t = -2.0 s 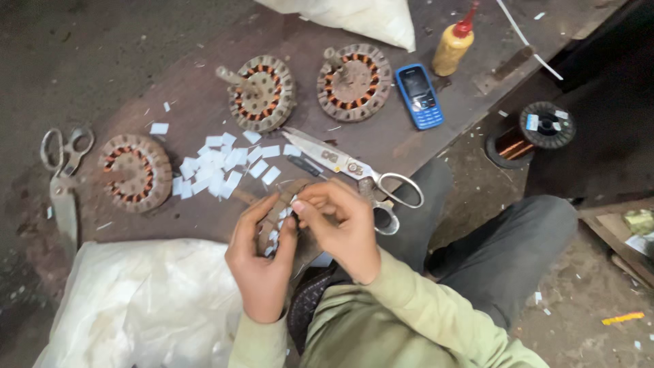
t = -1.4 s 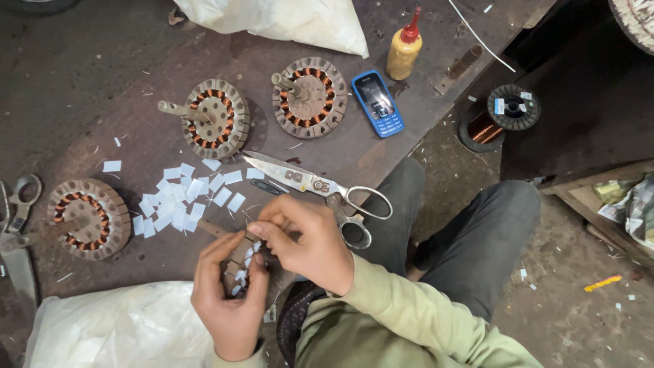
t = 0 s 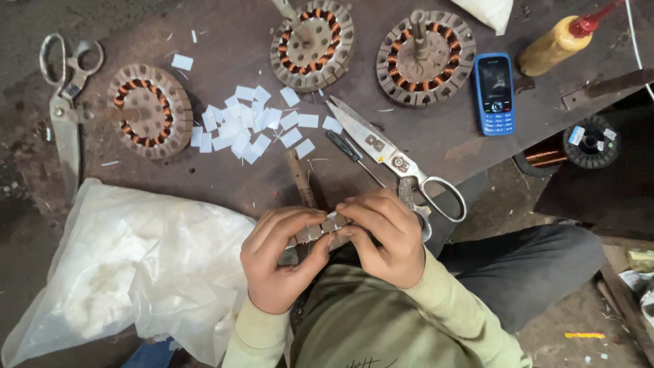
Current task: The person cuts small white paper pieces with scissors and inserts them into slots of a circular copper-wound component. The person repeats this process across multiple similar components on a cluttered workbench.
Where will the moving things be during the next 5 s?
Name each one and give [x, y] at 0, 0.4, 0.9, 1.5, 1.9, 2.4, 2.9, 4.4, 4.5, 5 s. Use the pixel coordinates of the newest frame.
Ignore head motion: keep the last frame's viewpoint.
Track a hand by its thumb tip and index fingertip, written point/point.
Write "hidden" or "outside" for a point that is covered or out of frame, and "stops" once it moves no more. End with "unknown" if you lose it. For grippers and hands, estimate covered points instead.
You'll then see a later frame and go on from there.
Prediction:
round copper-wound stator: [317, 231] [317, 233] [293, 201] [266, 222] stops
large shiny steel scissors: [399, 163] [399, 163] [399, 163] [395, 168] [413, 195] [416, 247] [378, 231] [388, 157] [395, 160] [395, 160]
small black-handled screwdriver: [357, 158] [357, 158] [357, 158] [357, 158] [386, 136] [385, 144] stops
small white paper piece: hidden hidden hidden hidden hidden [366, 192] [371, 203] [403, 212] [400, 210] [393, 229]
left hand: [330, 237]/[314, 216] [334, 241]/[315, 223] [284, 198]/[264, 175] [388, 190]/[371, 150] [386, 177]/[400, 147] [385, 248]/[370, 203] [376, 208]/[372, 194] [397, 221]/[396, 205] [393, 220]/[393, 204] [387, 233]/[382, 233]
right hand: [346, 226]/[345, 207] [346, 233]/[348, 212] [384, 270]/[383, 244] [420, 238]/[431, 199] [415, 247]/[430, 254] [405, 289]/[408, 291] [375, 283]/[380, 269] [436, 215]/[438, 181] [424, 225]/[424, 208] [402, 230]/[397, 220]

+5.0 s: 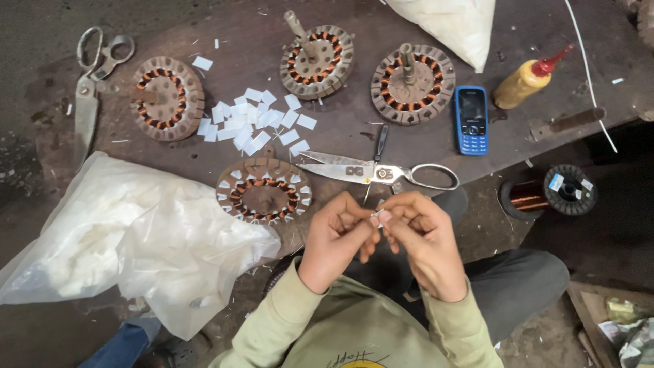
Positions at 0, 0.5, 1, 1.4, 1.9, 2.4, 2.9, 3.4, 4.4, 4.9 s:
round copper-wound stator: [264, 191] [264, 191] [258, 184] [253, 197] [269, 196] [281, 194] [278, 197] [278, 193] [267, 192] [267, 192]
large shiny steel scissors: [383, 174] [383, 174] [383, 174] [383, 174] [383, 174] [383, 174] [383, 174] [383, 174] [381, 176] [386, 191]
small white paper piece: [377, 218] [274, 219] [257, 166] [258, 187] [280, 193] [289, 197] [287, 190] [290, 190] hidden hidden
left hand: [372, 222]/[368, 221] [261, 222]/[267, 210] [251, 186]/[242, 146] [254, 204]/[249, 168] [277, 206]/[262, 178] [282, 206]/[267, 179] [281, 208]/[268, 187] [285, 207]/[271, 184] [289, 121]/[286, 113] [307, 124]/[291, 106]
right hand: [385, 218]/[381, 209] [278, 229]/[279, 214] [262, 164]/[266, 157] [273, 189]/[272, 179] [291, 201]/[287, 172] [306, 201]/[298, 176] [308, 199]/[299, 182] [300, 208]/[302, 185] [433, 224]/[422, 183] [405, 247]/[419, 215]

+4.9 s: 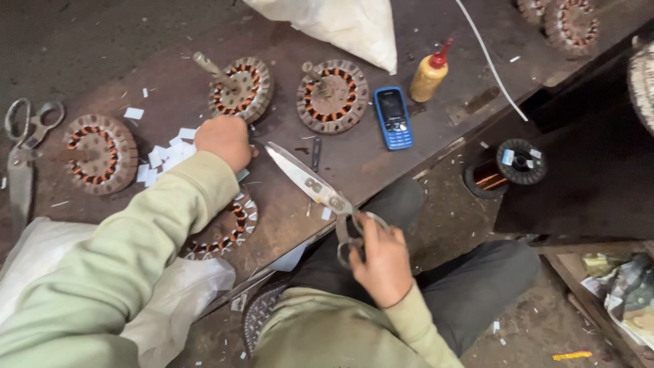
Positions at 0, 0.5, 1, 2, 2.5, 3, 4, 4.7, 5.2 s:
large shiny steel scissors: [335, 202] [351, 229] [362, 234] [332, 230] [329, 220] [317, 220] [314, 175] stops
small white paper piece: hidden hidden [313, 190] [305, 182] [291, 173] [297, 181] [309, 196] [297, 223] [208, 212]
left hand: [255, 154]/[237, 141] [268, 158]/[259, 136] [314, 188]/[314, 179] [308, 188]/[307, 177] [289, 188]/[287, 171] [274, 195]/[272, 185] [301, 202]/[305, 195] [292, 230]/[277, 230] [186, 218]/[160, 175]
right hand: [355, 250]/[359, 217] [340, 269]/[353, 261] [341, 277]/[348, 273] [326, 259]/[343, 262] [319, 263]/[342, 235] [324, 247]/[340, 240] [319, 207]/[318, 194] [296, 227]/[293, 216] [209, 221]/[214, 211]

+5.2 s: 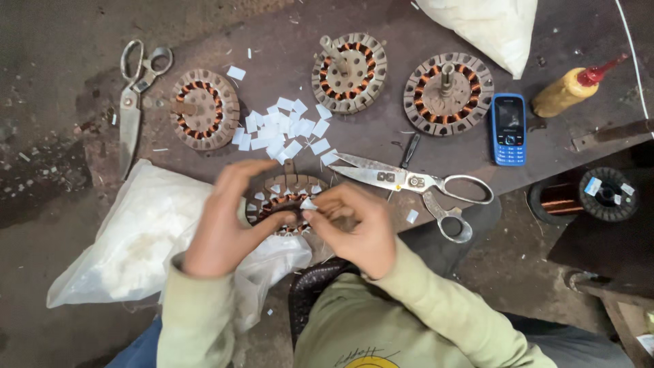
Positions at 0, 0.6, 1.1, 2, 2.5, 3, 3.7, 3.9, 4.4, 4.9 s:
round copper-wound stator: [286, 202] [306, 223] [312, 226] [318, 238] [323, 240] [313, 242] [258, 91] [256, 41] [266, 51] [266, 51]
round copper-wound stator: [449, 94] [449, 94] [449, 94] [449, 94] [449, 94] [449, 94] [449, 94] [449, 94] [449, 94] [476, 86]
small white paper piece: [309, 204] [316, 215] [324, 225] [322, 225] [330, 226] hidden hidden hidden hidden hidden
left hand: [291, 211]/[274, 163] [313, 225]/[304, 198] [320, 236]/[307, 211] [318, 244]/[309, 226] [323, 252]/[313, 230] [300, 213]/[308, 204] [249, 71]/[237, 61] [248, 23]/[238, 11] [275, 40]/[270, 8] [482, 58]/[464, 58]
right hand: [309, 214]/[314, 204] [326, 214]/[330, 209] [336, 229]/[333, 198] [339, 234]/[334, 218] [343, 238]/[342, 221] [352, 245]/[351, 227] [405, 270]/[408, 263] [426, 268]/[430, 260] [446, 270]/[449, 264] [449, 280]/[451, 276]

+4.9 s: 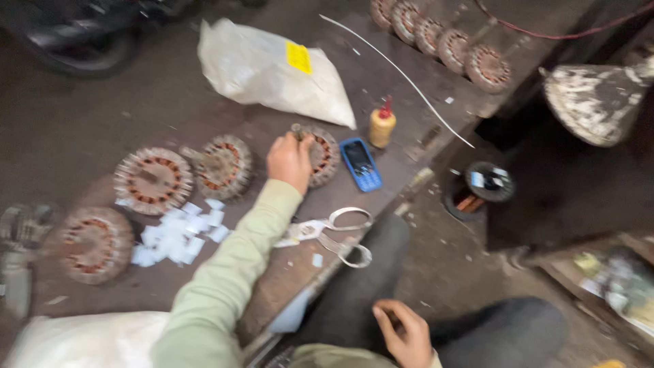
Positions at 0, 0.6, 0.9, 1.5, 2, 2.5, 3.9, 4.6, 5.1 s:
round copper-wound stator: [315, 155] [254, 284] [238, 279] [225, 271] stops
large shiny steel scissors: [309, 230] [309, 230] [309, 230] [304, 227] [338, 263] [325, 277] [309, 195] stops
small white paper piece: hidden hidden hidden hidden hidden [238, 222] [286, 250] [263, 284] [229, 256]
left hand: [310, 138]/[303, 141] [233, 236]/[254, 253] [221, 244]/[243, 259] [217, 218]/[207, 212] [230, 212]/[224, 210] [235, 232]/[234, 217] [279, 258]/[279, 245] [258, 290]/[247, 294] [205, 267]/[202, 263]
right hand: [377, 310]/[378, 306] [276, 267]/[264, 245] [250, 255]/[246, 249] [345, 254]/[324, 219] [337, 288]/[360, 287] [327, 337]/[333, 299] [296, 259]/[288, 250] [267, 279]/[261, 273] [233, 264]/[233, 250]

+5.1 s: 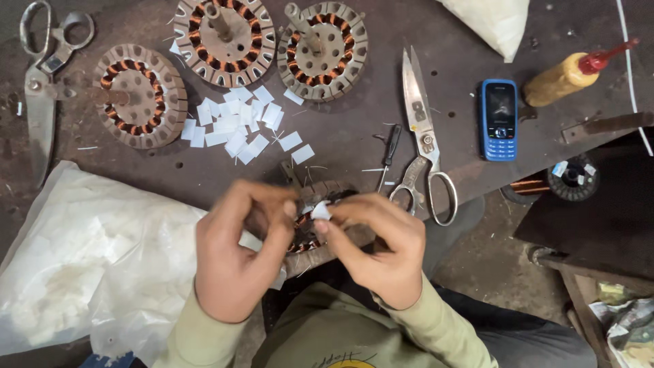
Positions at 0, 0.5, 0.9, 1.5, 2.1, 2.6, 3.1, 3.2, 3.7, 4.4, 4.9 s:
round copper-wound stator: [312, 225] [309, 214] [309, 223] [312, 234] [328, 276] [321, 259] [318, 223] [316, 217] [304, 219] stops
large shiny steel scissors: [426, 141] [426, 141] [426, 141] [426, 141] [426, 141] [426, 141] [426, 141] [426, 141] [430, 136] [425, 206] [429, 216]
small white paper piece: [321, 211] [321, 191] [311, 201] [303, 211] hidden hidden hidden hidden hidden hidden hidden
small white paper piece: hidden hidden hidden hidden hidden hidden hidden hidden hidden [249, 140] [281, 120]
left hand: [285, 212]/[281, 205] [290, 184]/[307, 175] [298, 211]/[296, 186] [296, 218]/[288, 199] [344, 280]/[326, 260] [340, 263]/[322, 242] [315, 209]/[306, 192] [312, 205]/[303, 188] [279, 138]/[264, 112] [259, 150]/[244, 125] [285, 128]/[282, 120]
right hand: [323, 222]/[331, 206] [313, 197]/[315, 180] [325, 220]/[328, 179] [317, 213]/[312, 191] [359, 274]/[349, 249] [472, 163]/[494, 154] [484, 142]/[517, 125] [485, 145]/[517, 126] [418, 213]/[442, 195] [401, 243]/[418, 251] [407, 258]/[418, 262]

